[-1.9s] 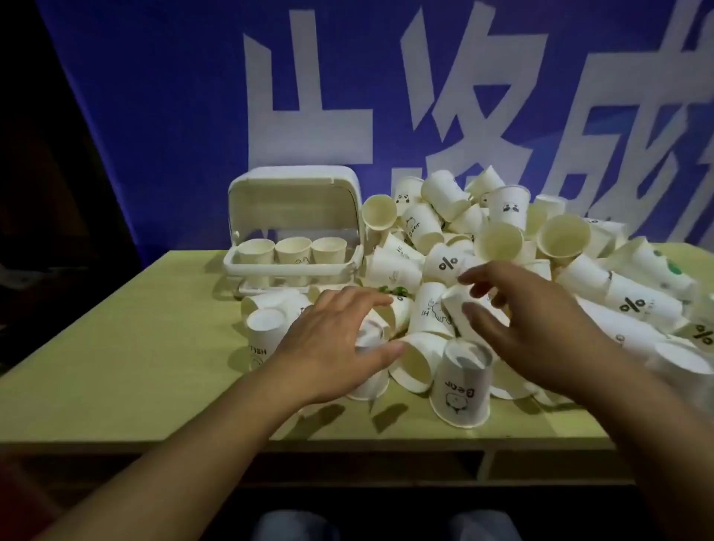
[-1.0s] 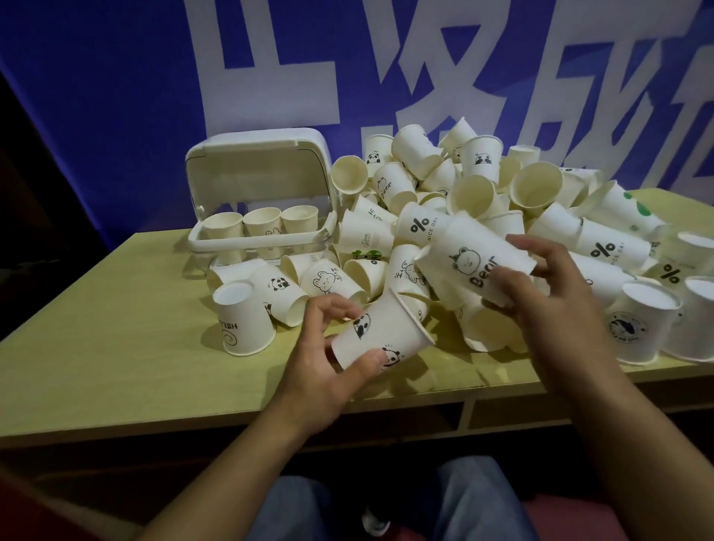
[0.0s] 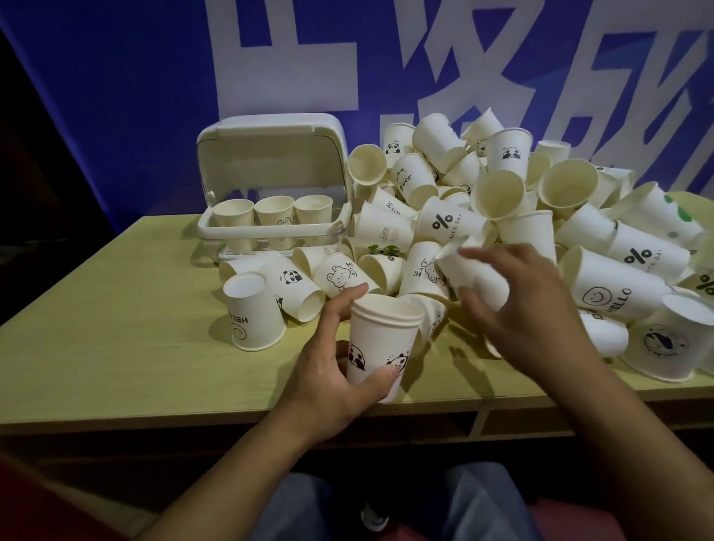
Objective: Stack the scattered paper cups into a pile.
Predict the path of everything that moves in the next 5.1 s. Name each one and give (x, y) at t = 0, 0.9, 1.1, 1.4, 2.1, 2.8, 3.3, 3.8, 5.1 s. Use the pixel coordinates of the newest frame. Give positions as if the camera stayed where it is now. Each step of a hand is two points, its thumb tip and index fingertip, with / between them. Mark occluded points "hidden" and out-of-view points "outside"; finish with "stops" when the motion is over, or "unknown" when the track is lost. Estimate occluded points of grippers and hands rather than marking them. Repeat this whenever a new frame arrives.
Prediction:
panda paper cup (base of nested stack): (380, 350) (419, 356) (405, 347) (384, 339) (361, 309) (378, 304) (338, 298) (339, 312) (338, 320)
whale logo paper cup: (472, 273) (423, 246) (406, 257) (385, 259) hidden hidden hidden hidden hidden
percent sign paper cup: (450, 224) (450, 224) (450, 224) (450, 224) (450, 224) (444, 195) (333, 248) hidden hidden
left hand: (399, 375)/(373, 289) (434, 381)/(411, 274) (421, 369)/(389, 266) (407, 353)/(356, 253) (386, 324)/(337, 234) (393, 325)/(371, 236) (365, 313)/(299, 226) (360, 329)/(308, 247) (364, 336)/(314, 248)
right hand: (460, 289)/(458, 248) (436, 261)/(445, 219) (424, 248)/(446, 241) (404, 264)/(403, 285) (430, 244)/(422, 208) (436, 207)/(454, 139) (377, 226)/(355, 227) (382, 246)/(362, 199) (401, 264)/(419, 239)

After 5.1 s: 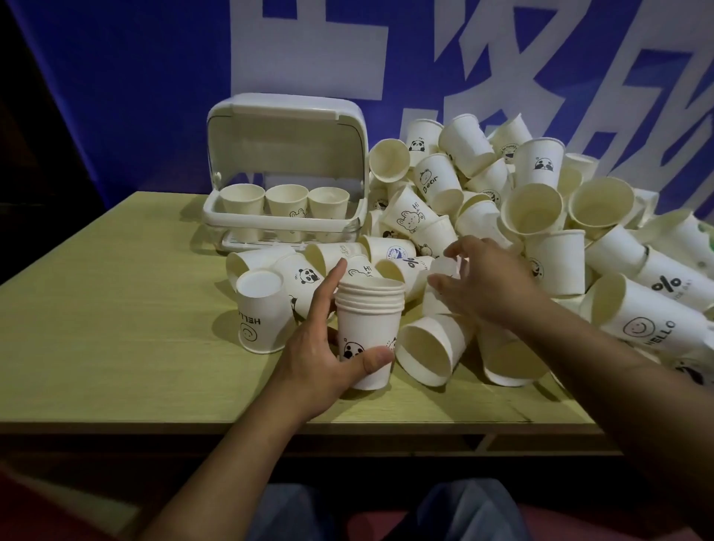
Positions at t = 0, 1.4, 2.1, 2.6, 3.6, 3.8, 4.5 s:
panda paper cup (base of nested stack): (368, 336) (357, 334) (351, 326) (360, 331) (367, 335) (370, 338) (372, 339)
rabbit paper cup: (447, 286) (357, 271) hidden hidden hidden hidden hidden
white printed paper cup: (434, 347) (434, 347) (415, 319) (425, 267) hidden hidden hidden
white paper cup with line drawing: (512, 355) (512, 355) (512, 355) (512, 355) (512, 355) (484, 346) (469, 342)
left hand: (397, 356)/(347, 255) (385, 343)/(322, 249) (374, 334)/(322, 248) (382, 345)/(334, 251) (388, 355)/(340, 256) (390, 359)/(346, 258) (388, 360)/(345, 257)
right hand: (427, 275)/(445, 249) (391, 283)/(365, 255) (417, 335)/(401, 289) (423, 294)/(428, 234) (456, 333)/(442, 268) (480, 381)/(440, 306) (477, 405)/(442, 289)

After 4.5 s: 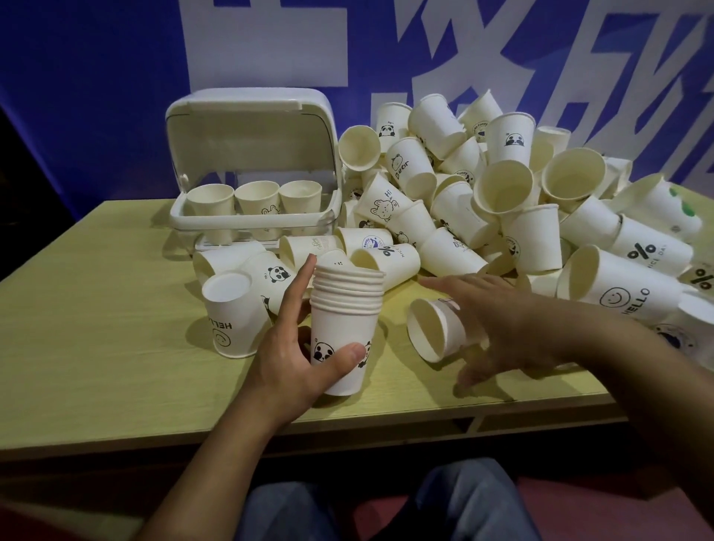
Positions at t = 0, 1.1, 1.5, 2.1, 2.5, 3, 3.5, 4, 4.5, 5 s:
panda paper cup (base of nested stack): (344, 332) (300, 339) (298, 332) (312, 338) (308, 339) (264, 338) (280, 343) (287, 342) (159, 336) (119, 374)
white paper cup with line drawing: (444, 327) (262, 273) hidden hidden hidden hidden hidden hidden hidden hidden
percent sign paper cup: (388, 264) (388, 264) (375, 267) (397, 246) (348, 214) (242, 266) hidden hidden hidden hidden
rabbit Hi paper cup: (323, 297) (323, 297) (323, 297) (323, 297) (323, 297) (323, 297) (334, 278) (285, 191) hidden hidden
HELLO smiley paper cup: (234, 315) (234, 315) (234, 315) (234, 315) (234, 315) (234, 315) (234, 315) (234, 315) (234, 315) (221, 289)
left hand: (361, 353)/(311, 251) (337, 355)/(256, 245) (333, 352)/(259, 246) (340, 355)/(278, 247) (344, 360)/(277, 239) (301, 349)/(212, 254) (311, 358)/(240, 255) (318, 349)/(247, 237) (197, 336)/(70, 233) (158, 371)/(52, 268)
right hand: (457, 389)/(417, 275) (336, 273)/(307, 241) (398, 282)/(359, 238) (385, 269)/(391, 207) (338, 211)/(372, 145) (299, 239)/(281, 241) (338, 283)/(340, 232) (318, 199)/(338, 128) (220, 254)/(202, 224) (218, 272)/(236, 228)

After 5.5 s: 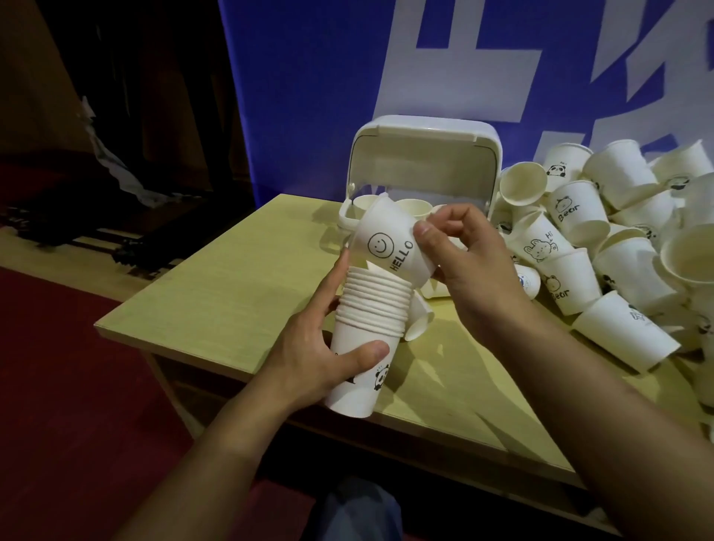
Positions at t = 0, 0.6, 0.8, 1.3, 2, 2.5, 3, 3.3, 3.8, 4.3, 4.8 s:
panda paper cup (base of nested stack): (367, 342) (303, 313) (294, 314) (356, 315) (321, 300) (323, 301) (378, 304) (375, 293) (375, 295) (380, 301) (373, 295)
panda paper cup: (417, 316) (417, 316) (353, 309) (415, 227) hidden hidden hidden hidden hidden hidden hidden
paper cup with dark print: (377, 264) (377, 264) (377, 264) (377, 265) (377, 266) (374, 243) (381, 210) hidden hidden hidden hidden
green leaf paper cup: (454, 272) (454, 272) (454, 272) (454, 272) (454, 272) (454, 272) (454, 272) (454, 272) (439, 276) (409, 185) hidden
left hand: (389, 346)/(345, 241) (334, 320)/(272, 229) (320, 316)/(264, 235) (375, 330)/(348, 231) (343, 301)/(289, 226) (341, 310)/(285, 233) (398, 317)/(347, 224) (396, 302)/(345, 222) (393, 301)/(341, 224) (396, 306)/(352, 228) (388, 297)/(344, 229)
right hand: (416, 220)/(424, 220) (358, 289)/(345, 249) (348, 325)/(347, 272) (411, 232)/(438, 168) (377, 263)/(363, 230) (362, 258)/(361, 215) (382, 219)/(399, 160) (426, 256)/(410, 216) (429, 294)/(416, 252) (411, 187)/(439, 135) (430, 256)/(415, 227)

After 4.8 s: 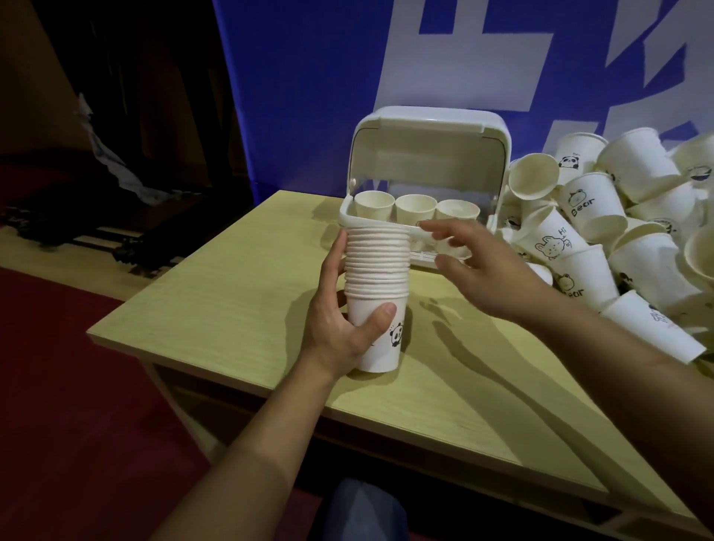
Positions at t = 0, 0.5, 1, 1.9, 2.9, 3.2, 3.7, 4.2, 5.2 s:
panda paper cup (base of nested stack): (377, 300) (379, 302) (381, 304) (432, 302) (471, 306) (478, 309) (472, 296) (456, 282) (453, 322)
blue whale logo paper cup: (539, 276) (494, 285) (479, 284) (452, 224) hidden hidden hidden hidden hidden
rabbit Hi paper cup: (550, 239) (550, 239) (550, 239) hidden (525, 229) (538, 156) (509, 164) (463, 206) hidden
Bear paper cup: (585, 278) (585, 278) hidden hidden hidden (525, 224) (494, 216) hidden hidden
left hand: (393, 302)/(345, 229) (396, 305)/(350, 231) (398, 306)/(351, 231) (458, 323)/(401, 214) (494, 321)/(458, 211) (496, 327)/(480, 216) (493, 316)/(457, 199) (479, 297)/(422, 190) (485, 351)/(409, 232)
right hand: (436, 256)/(420, 225) (505, 294)/(473, 260) (476, 312)/(475, 250) (468, 228)/(467, 204) (504, 258)/(528, 195) (522, 182)/(581, 110) (496, 181)/(543, 118) (474, 221)/(477, 188) (538, 501)/(506, 418)

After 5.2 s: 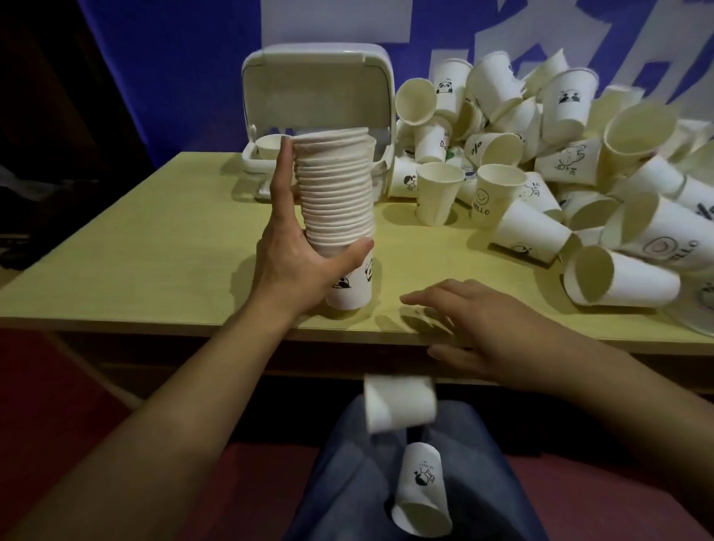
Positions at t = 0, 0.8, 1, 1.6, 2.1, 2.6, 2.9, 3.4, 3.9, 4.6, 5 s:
panda paper cup (base of nested stack): (338, 220) (340, 228) (346, 230) (342, 232) (344, 237) (351, 238) (344, 238) (281, 187) (294, 210) (326, 216) (287, 206)
cartoon figure paper cup: (422, 490) (422, 490) (422, 490) (422, 490) (420, 467) (410, 416) (406, 406) (420, 315) (431, 238) (431, 238) (337, 245)
white paper cup with small drawing: (399, 403) (420, 405) (413, 413) (397, 437) (396, 414) (381, 428) (376, 453) (403, 236) (382, 191) (350, 137) hidden
left hand: (370, 241)/(283, 140) (370, 251)/(288, 155) (377, 255)/(296, 151) (373, 261)/(292, 152) (374, 261)/(291, 158) (379, 265)/(300, 160) (374, 264)/(295, 156) (314, 206)/(207, 103) (319, 237)/(270, 122) (351, 239)/(316, 115) (311, 216)/(255, 113)
right hand: (426, 351)/(398, 296) (430, 413)/(420, 375) (409, 428)/(411, 389) (387, 455)/(391, 424) (388, 421)/(389, 394) (370, 466)/(380, 409) (370, 509)/(362, 425) (404, 280)/(403, 211) (385, 223)/(392, 170) (377, 194)/(335, 121) (332, 244)/(315, 213)

